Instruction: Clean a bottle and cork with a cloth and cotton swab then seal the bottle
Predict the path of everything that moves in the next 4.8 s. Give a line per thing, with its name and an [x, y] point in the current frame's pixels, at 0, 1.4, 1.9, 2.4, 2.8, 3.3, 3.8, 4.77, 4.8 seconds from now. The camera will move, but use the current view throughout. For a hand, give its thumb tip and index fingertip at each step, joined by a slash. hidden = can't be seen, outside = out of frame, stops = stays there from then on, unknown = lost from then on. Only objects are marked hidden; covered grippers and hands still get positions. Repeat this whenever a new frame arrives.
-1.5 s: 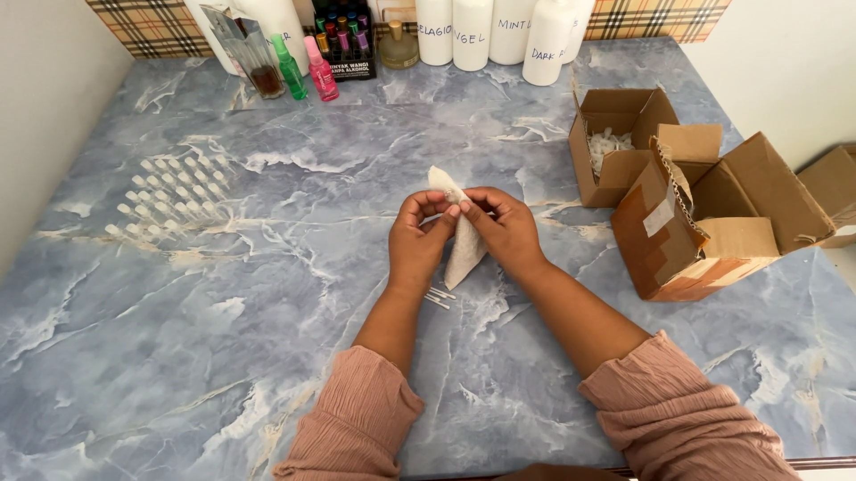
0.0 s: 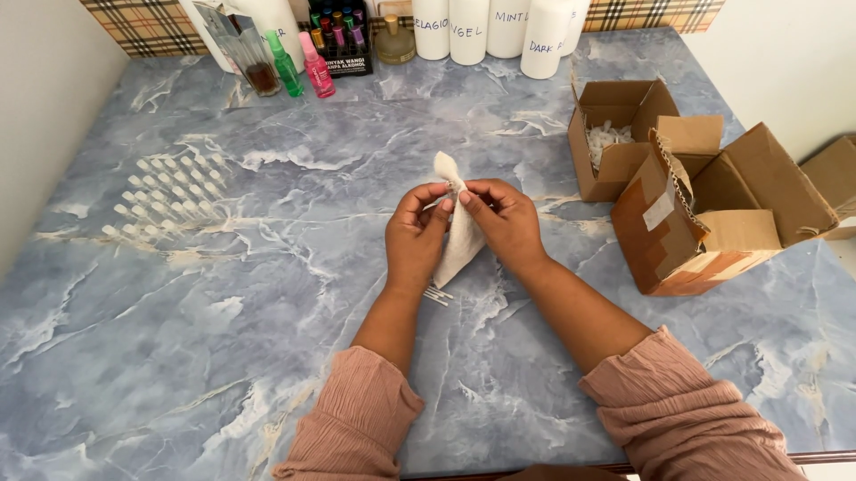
white cloth: [460, 238] [475, 239] [470, 239] [452, 253] [477, 249] stops
small clear glass vial: [441, 200] [445, 203] [438, 203] [434, 203] [423, 205] [424, 205] [424, 199] [438, 202] [437, 201]
left hand: [447, 200]/[443, 186] [462, 209]/[452, 192] [454, 209]/[446, 194] [449, 210]/[442, 194] [436, 208]/[431, 191] [439, 209]/[432, 193] [433, 204]/[431, 187] [447, 207]/[434, 180] [446, 206]/[433, 180]
right hand: [464, 193]/[463, 185] [454, 196]/[454, 187] [453, 203]/[451, 193] [445, 238]/[442, 230] [432, 268]/[437, 263] [437, 283]/[444, 285] [490, 187]/[491, 185] [470, 189]/[464, 187] [469, 190]/[464, 189]

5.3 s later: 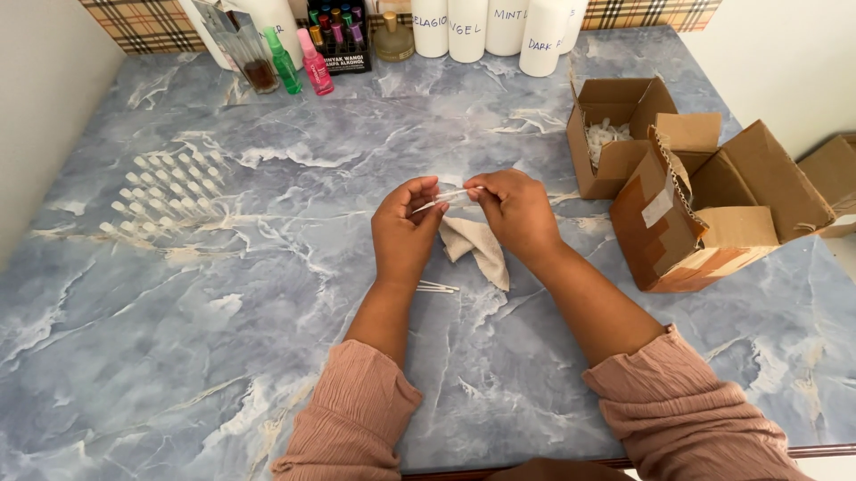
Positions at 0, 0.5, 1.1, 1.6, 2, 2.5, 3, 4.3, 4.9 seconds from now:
small clear glass vial: [433, 200] [427, 200] [434, 200] [434, 201] [435, 203] [436, 204] [435, 204] [426, 202] [416, 200]
white cotton swab: [452, 195] [449, 195] [449, 195] [447, 197] [441, 203] [440, 203] [442, 201] [467, 187] [448, 230]
right hand: [472, 188]/[466, 185] [470, 191]/[464, 186] [470, 188]/[467, 184] [471, 188]/[467, 183] [474, 195]/[467, 191] [472, 192]/[465, 189] [472, 194]/[466, 189] [479, 186]/[476, 182] [455, 217]/[447, 220]

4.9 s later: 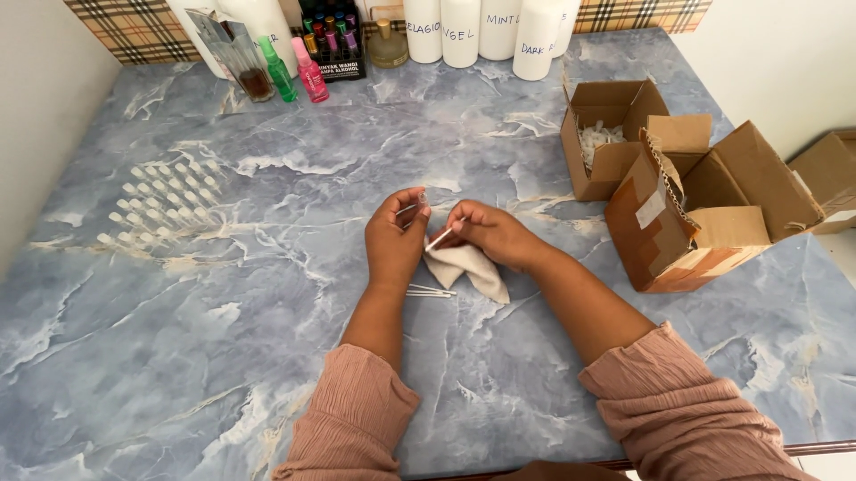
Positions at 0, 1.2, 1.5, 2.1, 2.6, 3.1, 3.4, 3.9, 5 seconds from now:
small clear glass vial: [412, 206] [429, 214] [429, 213] [432, 227] hidden hidden hidden hidden hidden
white cotton swab: [444, 235] [430, 269] [430, 269] [430, 269] [430, 269] [430, 269] [430, 269] hidden hidden
left hand: [425, 211]/[421, 191] [431, 221]/[428, 205] [431, 221]/[426, 204] [434, 233]/[418, 215] [438, 228]/[438, 213] [437, 225]/[433, 206] [434, 232]/[424, 200] [425, 275]/[407, 214] [600, 124]/[599, 127]
right hand: [450, 222]/[443, 225] [449, 230]/[438, 210] [449, 232]/[438, 211] [447, 239]/[448, 232] [446, 240]/[442, 225] [447, 239]/[440, 223] [449, 242]/[444, 234] [442, 267]/[438, 257] [616, 149]/[620, 152]

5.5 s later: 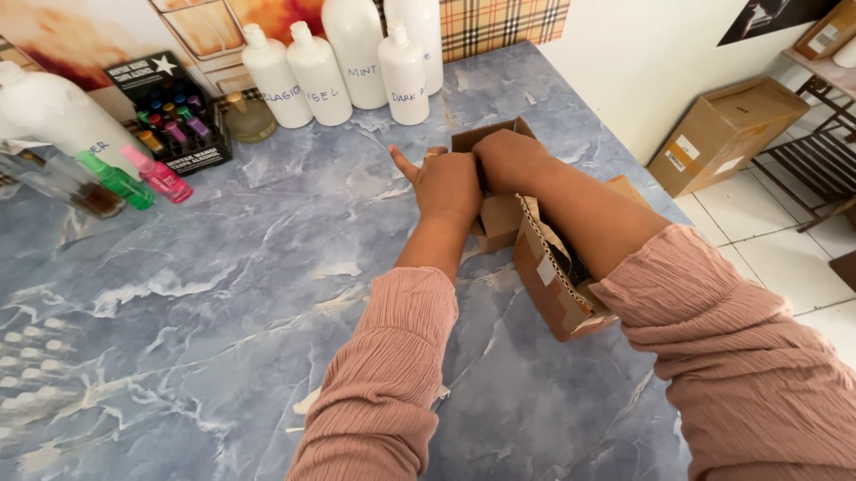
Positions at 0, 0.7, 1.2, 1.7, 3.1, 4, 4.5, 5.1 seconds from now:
white cloth: outside outside outside outside outside outside [249, 461] [254, 415]
small white plastic cork: hidden [449, 155] [266, 285] [282, 326] [284, 331] [283, 332] [287, 331] [307, 347]
left hand: [456, 185]/[472, 180] [443, 153]/[449, 152] [265, 291]/[263, 270] [288, 333]/[278, 321] [283, 336]/[279, 322] [282, 338]/[279, 325] [286, 338]/[282, 325] [318, 349]/[309, 334]
right hand: [490, 182]/[494, 180] [470, 126]/[469, 124] [313, 282]/[312, 272] [353, 284]/[344, 276] [315, 394]/[307, 374] [322, 431]/[328, 417] [347, 370]/[351, 362] [356, 311]/[345, 281]

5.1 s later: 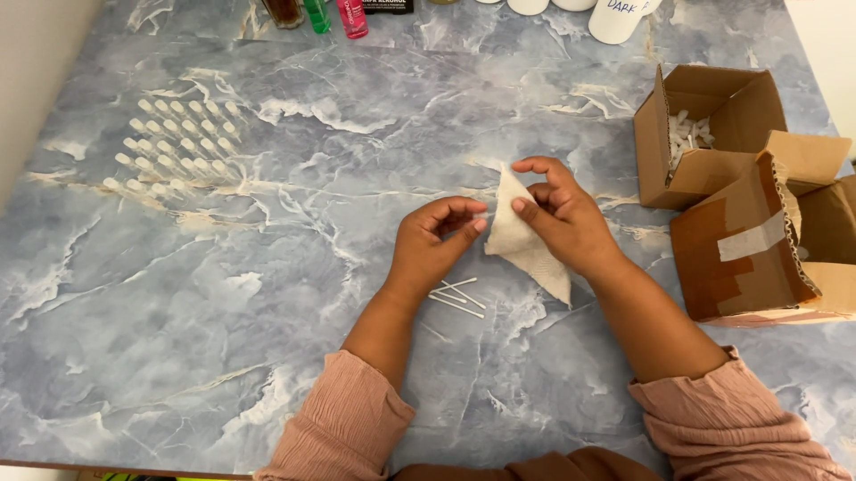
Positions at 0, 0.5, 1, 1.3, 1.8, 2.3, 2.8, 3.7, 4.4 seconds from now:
white cloth: [524, 238] [520, 251] [514, 257] [514, 259] [515, 257] [513, 257] [510, 260] hidden hidden
small white plastic cork: [479, 216] [486, 219] [486, 218] [485, 218] [485, 217] [478, 212] [485, 218] [457, 195] [461, 198]
left hand: [489, 222]/[484, 205] [491, 227]/[482, 209] [492, 230]/[483, 214] [489, 228]/[480, 212] [486, 226]/[480, 208] [476, 216]/[473, 201] [487, 223]/[484, 207] [459, 202]/[451, 177] [463, 207]/[457, 182]
right hand: [523, 204]/[522, 171] [500, 219]/[497, 208] [492, 225]/[490, 211] [494, 226]/[491, 216] [496, 224]/[493, 218] [498, 223]/[498, 218] [493, 229]/[493, 225] [480, 286]/[475, 277] [458, 299]/[469, 296]

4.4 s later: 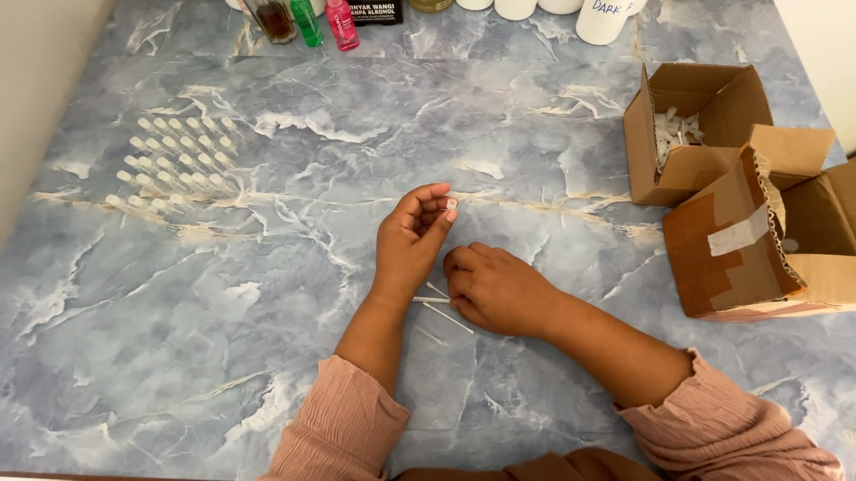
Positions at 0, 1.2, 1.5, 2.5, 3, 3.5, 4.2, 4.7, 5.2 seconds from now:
white cotton swab: hidden [476, 214] [466, 245] [454, 243] [483, 212] [491, 211] [496, 214] stops
small white plastic cork: [451, 203] [454, 206] [455, 206] [444, 200] [462, 214] [466, 216] stops
left hand: [453, 211]/[447, 187] [456, 214]/[451, 189] [455, 217]/[451, 190] [446, 207]/[439, 186] [470, 223]/[463, 198] [471, 223]/[466, 199] stops
right hand: [452, 302]/[463, 299] [500, 219]/[496, 212] [487, 247]/[486, 238] [480, 246]/[468, 239] [506, 214]/[499, 210] [488, 217]/[485, 204] [492, 216]/[493, 216] stops

